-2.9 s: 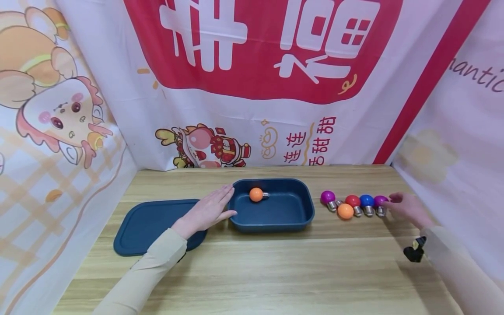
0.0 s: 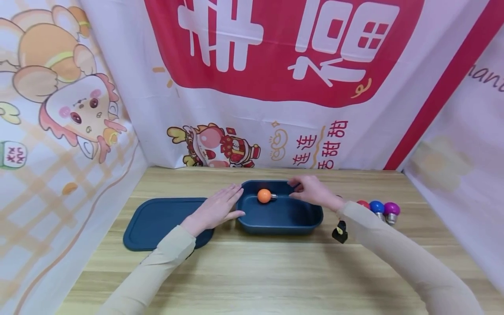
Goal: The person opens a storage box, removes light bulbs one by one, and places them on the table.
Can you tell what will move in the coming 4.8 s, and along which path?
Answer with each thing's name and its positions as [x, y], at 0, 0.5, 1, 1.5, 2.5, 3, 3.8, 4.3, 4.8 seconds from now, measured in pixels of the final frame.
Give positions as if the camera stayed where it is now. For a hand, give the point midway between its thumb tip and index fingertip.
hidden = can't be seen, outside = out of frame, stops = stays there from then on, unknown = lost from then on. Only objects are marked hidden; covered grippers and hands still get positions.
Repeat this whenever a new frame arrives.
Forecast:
orange light bulb: [266, 196] [266, 196] [266, 196] [265, 196] [267, 203] [270, 203] [285, 195] [306, 181] [329, 180]
right hand: [285, 189] [274, 190] [266, 192] [261, 195] [262, 202] [265, 203] [281, 196] [300, 182] [322, 180]

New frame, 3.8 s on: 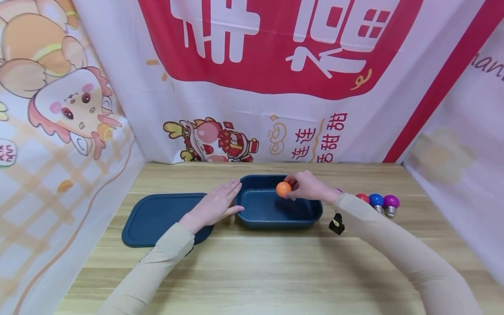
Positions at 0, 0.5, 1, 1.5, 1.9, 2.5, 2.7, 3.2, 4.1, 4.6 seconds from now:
orange light bulb: [284, 190] [305, 176] [328, 174] [354, 175] [375, 181] [394, 186] [401, 188] [411, 196] [409, 207] [407, 207]
right hand: [280, 191] [299, 177] [322, 175] [346, 176] [367, 183] [386, 189] [393, 191] [404, 199] [403, 213] [401, 213]

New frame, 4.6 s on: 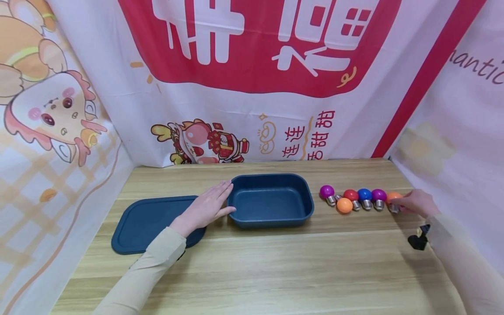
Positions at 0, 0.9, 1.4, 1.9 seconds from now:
right hand: [389, 207] [390, 205] [391, 206] [396, 196]

